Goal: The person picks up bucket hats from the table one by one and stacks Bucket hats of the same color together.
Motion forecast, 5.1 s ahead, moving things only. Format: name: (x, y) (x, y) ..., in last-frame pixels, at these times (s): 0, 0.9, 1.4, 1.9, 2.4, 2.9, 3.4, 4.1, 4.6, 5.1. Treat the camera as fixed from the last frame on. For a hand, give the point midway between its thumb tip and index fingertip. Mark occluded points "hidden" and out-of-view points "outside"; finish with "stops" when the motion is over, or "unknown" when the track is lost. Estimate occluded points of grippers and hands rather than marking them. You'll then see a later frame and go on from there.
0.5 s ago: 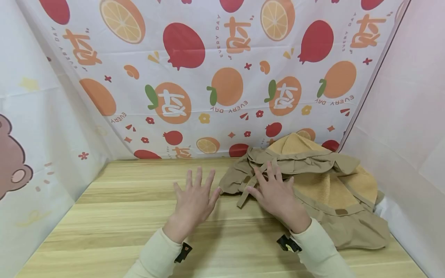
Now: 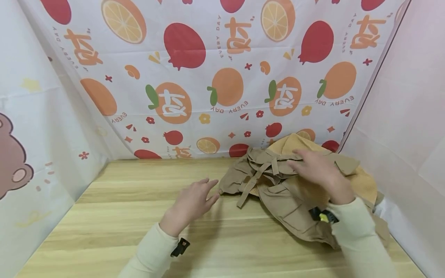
tan bucket hat with khaki brim: (286, 153) (286, 153) (296, 155) (297, 155) (300, 157) (296, 159) (282, 163) (277, 165) (275, 166) (267, 182)
left hand: (207, 191) (205, 211) (201, 213) (198, 214) (199, 213) (197, 212) (194, 207) (198, 198) (194, 194) (191, 191)
right hand: (278, 157) (324, 155) (329, 159) (331, 163) (333, 161) (327, 160) (312, 158) (301, 159) (296, 162) (293, 166)

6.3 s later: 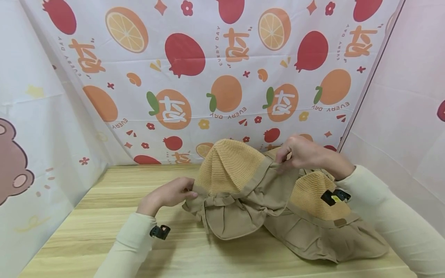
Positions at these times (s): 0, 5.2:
tan bucket hat with khaki brim: (236, 188) (146, 187)
left hand: (184, 197) (95, 180)
right hand: (268, 172) (178, 185)

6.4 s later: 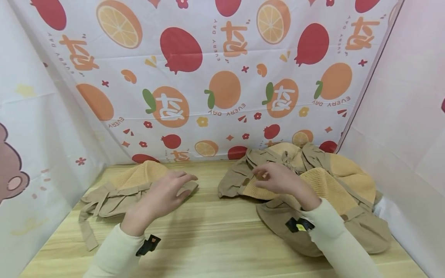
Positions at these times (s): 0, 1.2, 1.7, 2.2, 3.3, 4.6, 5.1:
tan bucket hat with khaki brim: (337, 205) (337, 205) (337, 205) (319, 212) (309, 211) (261, 214) (244, 216)
left hand: (181, 188) (184, 194) (181, 193) (181, 194) (182, 196) (188, 208) (185, 220)
right hand: (241, 179) (323, 182) (332, 191) (341, 201) (330, 200) (282, 196) (267, 199)

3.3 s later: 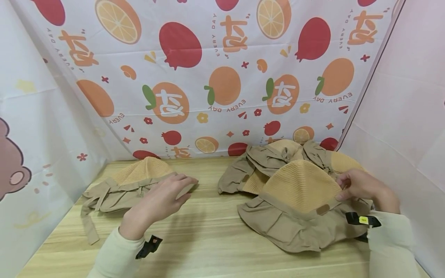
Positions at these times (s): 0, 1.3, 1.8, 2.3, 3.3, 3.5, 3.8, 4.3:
tan bucket hat with khaki brim: (300, 205) (252, 208) (240, 211) (234, 213) (224, 212) (219, 209) (210, 206) (196, 200)
left hand: (181, 191) (187, 204) (184, 215) (182, 217) (164, 207) (160, 207) (152, 204) (140, 199)
right hand: (330, 197) (281, 193) (266, 196) (262, 196) (264, 210) (261, 208) (254, 206) (239, 196)

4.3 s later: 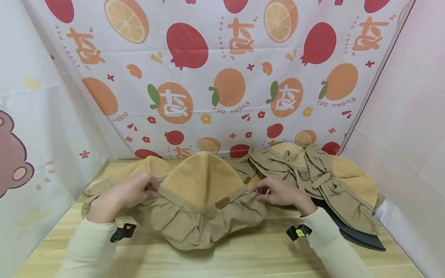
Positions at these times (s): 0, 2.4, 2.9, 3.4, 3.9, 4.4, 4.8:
tan bucket hat with khaki brim: (202, 201) (149, 174) (151, 175) (151, 176) (159, 176) stops
right hand: (242, 198) (179, 173) (180, 174) (178, 175) (166, 187) stops

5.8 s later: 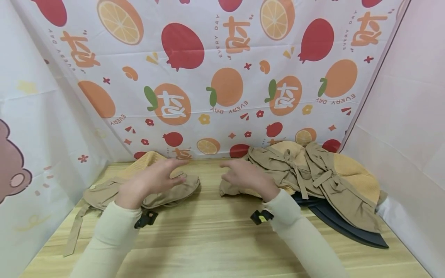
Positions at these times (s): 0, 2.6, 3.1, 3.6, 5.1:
tan bucket hat with khaki brim: (343, 184) hidden (346, 177) (346, 164) (270, 188)
left hand: (177, 172) (189, 203) (188, 204) (188, 203) (184, 191)

